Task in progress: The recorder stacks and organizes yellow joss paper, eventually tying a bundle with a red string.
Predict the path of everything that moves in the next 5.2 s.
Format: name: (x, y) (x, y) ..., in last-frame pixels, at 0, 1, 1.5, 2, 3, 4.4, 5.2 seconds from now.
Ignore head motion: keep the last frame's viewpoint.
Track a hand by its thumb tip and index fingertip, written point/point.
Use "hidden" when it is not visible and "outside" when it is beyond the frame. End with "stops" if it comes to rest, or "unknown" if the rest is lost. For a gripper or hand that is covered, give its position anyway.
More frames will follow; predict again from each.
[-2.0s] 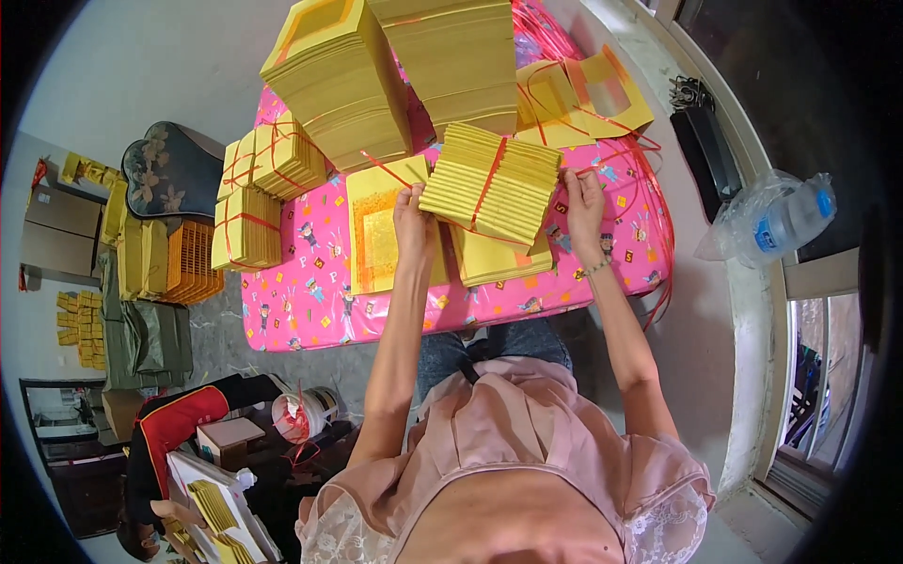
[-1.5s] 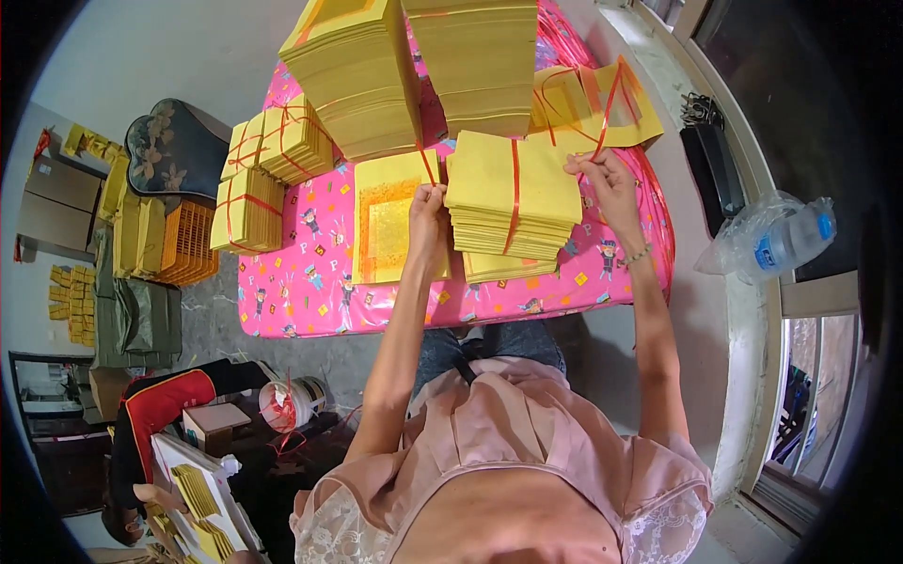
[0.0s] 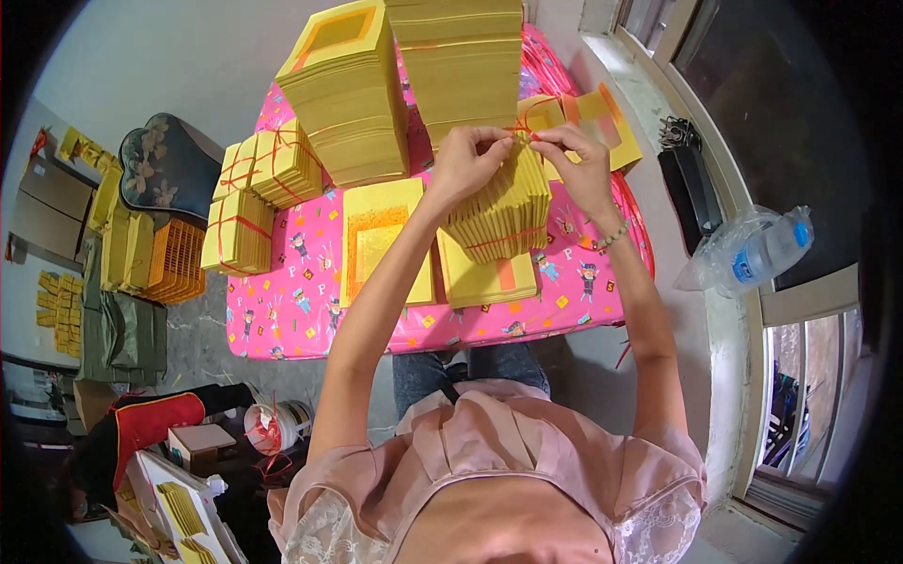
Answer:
red string: (523, 135) (523, 146) (507, 156) (505, 160) (519, 163) (511, 151) (511, 167)
left hand: (509, 143)/(509, 140) (518, 139)/(521, 155) (507, 161)/(508, 159) (501, 160)/(507, 149) (499, 165)/(503, 169) (513, 153)/(513, 158) (506, 167)/(507, 163)
right hand: (538, 146)/(535, 137) (543, 132)/(545, 131) (527, 157)/(526, 155) (515, 148)/(514, 150) (545, 155)/(553, 149) (525, 144)/(533, 136) (526, 167)/(524, 162)

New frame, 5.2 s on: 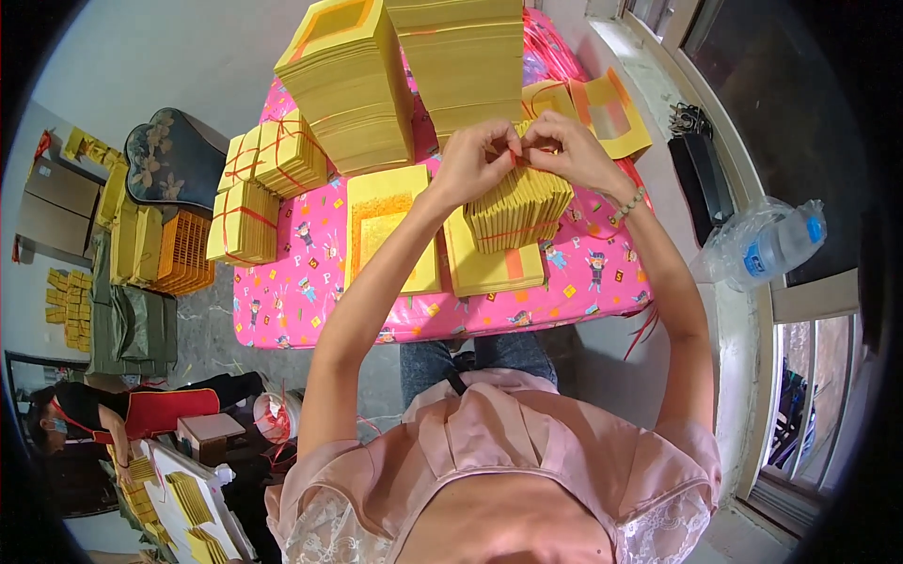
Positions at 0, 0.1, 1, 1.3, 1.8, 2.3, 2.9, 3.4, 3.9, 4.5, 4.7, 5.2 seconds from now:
bundle of folded yellow joss paper: (515, 197) (516, 198) (516, 192) (516, 192) (514, 186) (606, 227) (600, 233) (603, 239) (602, 235) (597, 230) (580, 225) (431, 209)
red string: (516, 154) (518, 154) (522, 150) (517, 155) (513, 162) (616, 212) (606, 222) (605, 225) (606, 220) (600, 218) (572, 176) (429, 165)
left hand: (511, 154)/(512, 150) (509, 152)/(511, 147) (500, 153)/(495, 149) (493, 164)/(489, 159) (472, 161)/(459, 146) (583, 200)/(566, 176) unknown
right hand: (531, 153)/(530, 148) (530, 154)/(528, 149) (539, 145)/(546, 141) (543, 141)/(550, 141) (557, 152)/(543, 136) (644, 216)/(634, 191) (632, 229)/(639, 200) (624, 205)/(616, 187) (630, 197)/(617, 186) (639, 227)/(629, 213) (641, 211)/(631, 205) (483, 181)/(472, 176)

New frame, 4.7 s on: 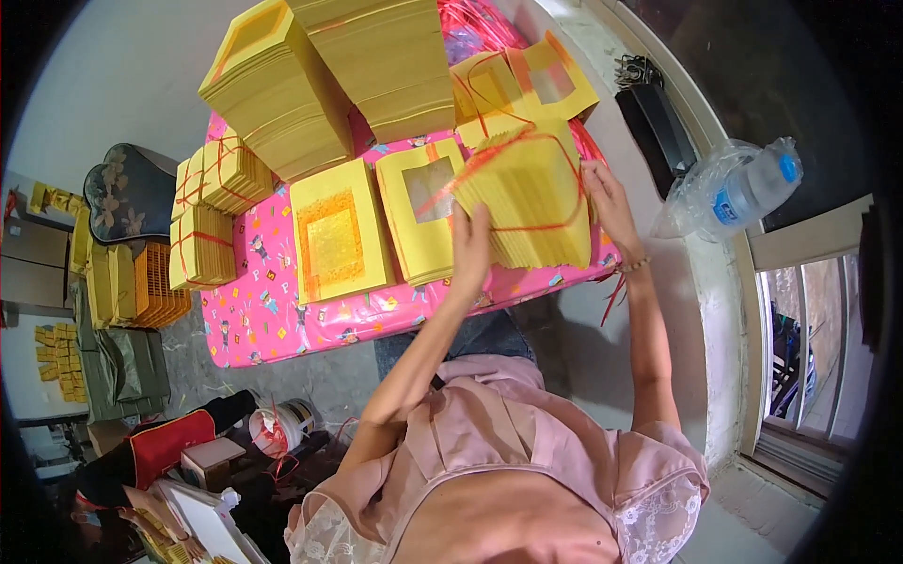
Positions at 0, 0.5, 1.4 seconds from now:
bundle of folded yellow joss paper: (526, 195) (364, 204) (263, 297)
red string: (511, 145) (355, 160) (253, 284)
left hand: (480, 204)/(471, 189) (312, 218)/(341, 208) (248, 317)/(255, 311)
right hand: (590, 171)/(579, 166) (406, 166)/(398, 163) (251, 276)/(250, 261)

